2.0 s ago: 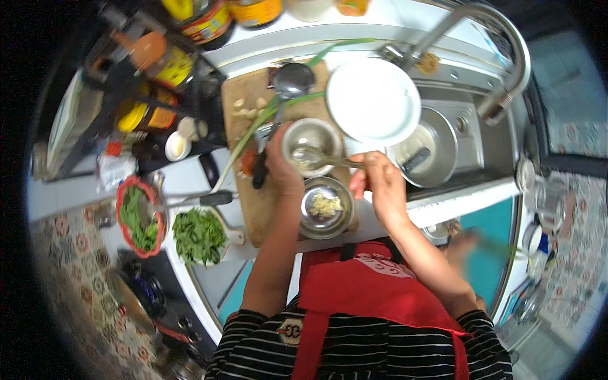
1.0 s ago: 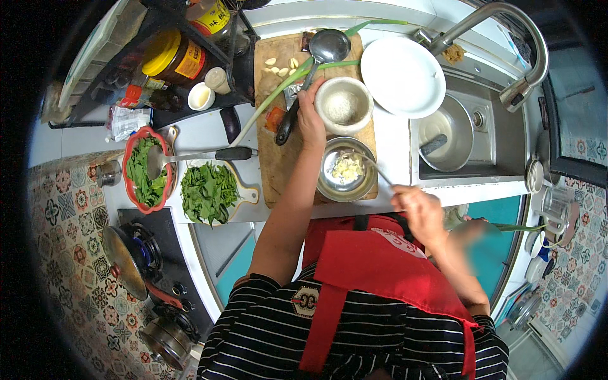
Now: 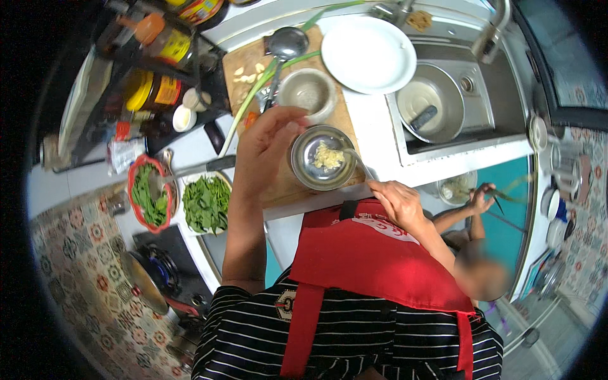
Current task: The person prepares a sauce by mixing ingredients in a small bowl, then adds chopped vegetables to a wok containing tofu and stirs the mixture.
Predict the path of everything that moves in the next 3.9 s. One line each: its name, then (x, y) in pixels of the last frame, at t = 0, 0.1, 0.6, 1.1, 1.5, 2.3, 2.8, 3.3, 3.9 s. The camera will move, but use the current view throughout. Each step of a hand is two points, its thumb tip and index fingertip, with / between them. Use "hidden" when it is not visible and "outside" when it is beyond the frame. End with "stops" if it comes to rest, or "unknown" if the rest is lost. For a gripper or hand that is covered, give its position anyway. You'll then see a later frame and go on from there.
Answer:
long silver spoon: (361, 162) (360, 161) (361, 170) (370, 150) (340, 88) (319, 90) (325, 100) (326, 100) (315, 112)
left hand: (293, 124)/(301, 113) (274, 139)/(276, 130) (304, 168)/(306, 169) (289, 158)/(285, 151) (259, 113)/(271, 101) (290, 107)/(287, 92) (300, 126)/(284, 96) (309, 134)/(283, 97) (309, 130)/(283, 95)
right hand: (376, 193)/(373, 185) (377, 194)/(374, 183) (385, 196)/(378, 186) (421, 152)/(406, 152) (373, 113)/(364, 103) (332, 90)/(329, 87) (346, 99)/(340, 101) (363, 105)/(356, 109) (333, 147)/(327, 131)

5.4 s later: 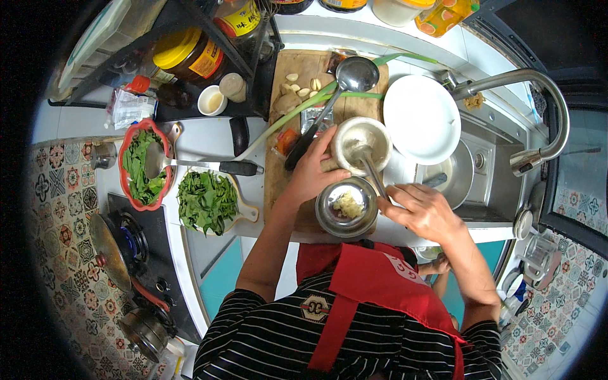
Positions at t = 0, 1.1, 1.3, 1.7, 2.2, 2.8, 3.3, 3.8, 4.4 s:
long silver spoon: (372, 171) (378, 141) (373, 147) (385, 159) (387, 177) (373, 214) (386, 144) (388, 164) (371, 217)
right hand: (397, 212)/(387, 203) (391, 151)/(396, 146) (384, 144)/(387, 144) (421, 168)/(407, 172) (405, 216)/(404, 208) (379, 250)/(378, 242) (411, 164)/(408, 161) (415, 202)/(418, 190) (385, 254)/(383, 242)

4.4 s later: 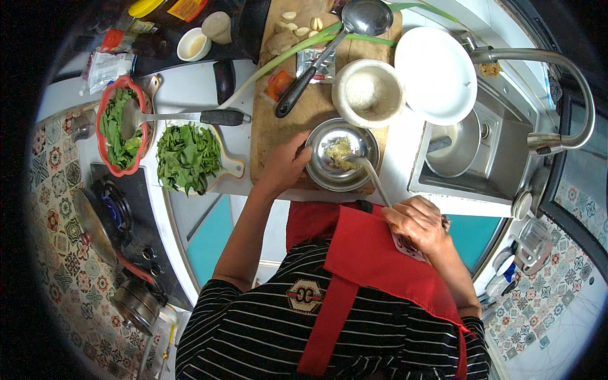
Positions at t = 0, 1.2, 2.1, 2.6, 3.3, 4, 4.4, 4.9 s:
long silver spoon: (373, 176) (385, 98) (375, 171) (359, 174) (354, 181) (360, 184) (369, 185) (371, 182)
left hand: (310, 147)/(311, 132) (313, 150)/(316, 136) (309, 151)/(314, 138) (297, 148)/(293, 129) unknown
right hand: (387, 219)/(386, 206) (406, 121)/(411, 115) (383, 214)/(385, 203) (363, 202)/(369, 198) (365, 191)/(372, 192) (371, 191)/(377, 191) (380, 194)/(384, 193) (386, 191)/(386, 190)

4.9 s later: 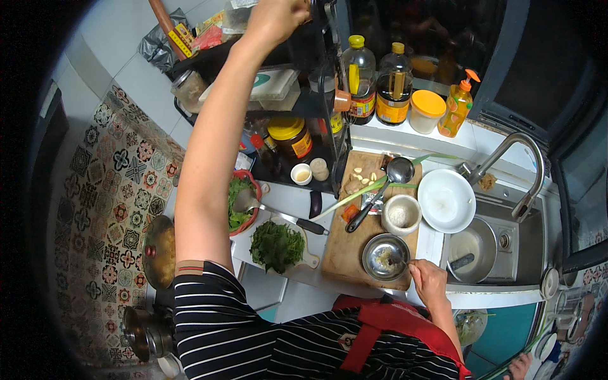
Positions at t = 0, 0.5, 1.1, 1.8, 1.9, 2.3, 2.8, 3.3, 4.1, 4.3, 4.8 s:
long silver spoon: (402, 262) (402, 260) (399, 262) (407, 260) (411, 260) (412, 259) (404, 263) (375, 239) (367, 243) stops
small gold spoon: hidden hidden hidden (388, 264) (394, 266) (409, 252) (411, 255) (399, 269) (394, 263) (391, 263) (399, 265)
left hand: (306, 10)/(300, 9) (307, 22)/(300, 21) (299, 16)/(304, 15) (381, 243)/(383, 241) (388, 247)/(389, 244) (408, 249)/(407, 246) (406, 263)/(407, 257) (379, 241)/(378, 239) (367, 237)/(369, 236) (366, 236)/(368, 235) (359, 235)/(361, 233)
right hand: (411, 267)/(412, 267) (413, 266)/(413, 265) (410, 266)/(410, 266) (428, 260)/(417, 261) (428, 260)/(417, 261) (418, 261)/(412, 263) (416, 262)/(417, 257) (408, 277)/(407, 272) (401, 271)/(399, 267) (400, 272)/(397, 268) (406, 273)/(403, 268)

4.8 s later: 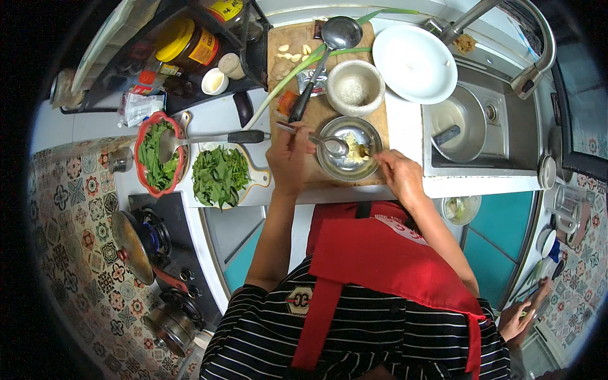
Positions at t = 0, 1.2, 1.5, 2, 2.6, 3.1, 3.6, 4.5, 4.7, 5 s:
long silver spoon: (313, 138) (309, 147) (313, 150) (317, 142) (322, 89) (324, 83) (327, 98) stops
small gold spoon: (371, 154) (375, 152) (374, 154) (371, 147) (376, 159) (378, 154) (380, 131) (359, 99) stops
left hand: (302, 130)/(305, 126) (274, 147)/(282, 145) (278, 145)/(285, 148) (278, 139)/(287, 142) (277, 87)/(289, 86) (322, 87)/(322, 80) (309, 121)/(307, 111) (325, 162)/(327, 152) (320, 162)/(320, 152) (289, 173)/(293, 175)
right hand: (381, 163)/(377, 157) (385, 164)/(383, 157) (383, 163)/(380, 158) (383, 161)/(379, 154) (383, 169)/(381, 160) (389, 166)/(388, 160) (396, 145)/(395, 135) (380, 163)/(381, 156) (375, 154)/(374, 148) (401, 154)/(396, 154)

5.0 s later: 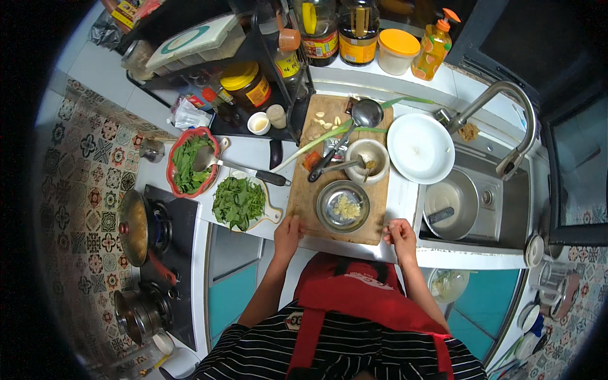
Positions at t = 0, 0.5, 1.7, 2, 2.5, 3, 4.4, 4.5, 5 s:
large soy sauce bottle with orange label: (359, 30) (359, 30) (343, 21) (398, 71) (415, 264) (401, 261) (391, 245) stops
left hand: (297, 218)/(300, 221) (299, 234)/(293, 223) (243, 202)/(245, 198) (243, 129)/(242, 104) (374, 248)/(402, 226) (374, 251)/(389, 231) (364, 260)/(369, 242) stops
right hand: (392, 223)/(388, 223) (428, 156)/(429, 155) outside/(372, 6) (435, 46)/(442, 66) (417, 276)/(430, 271) (396, 269)/(408, 269) (384, 252)/(396, 253) stops

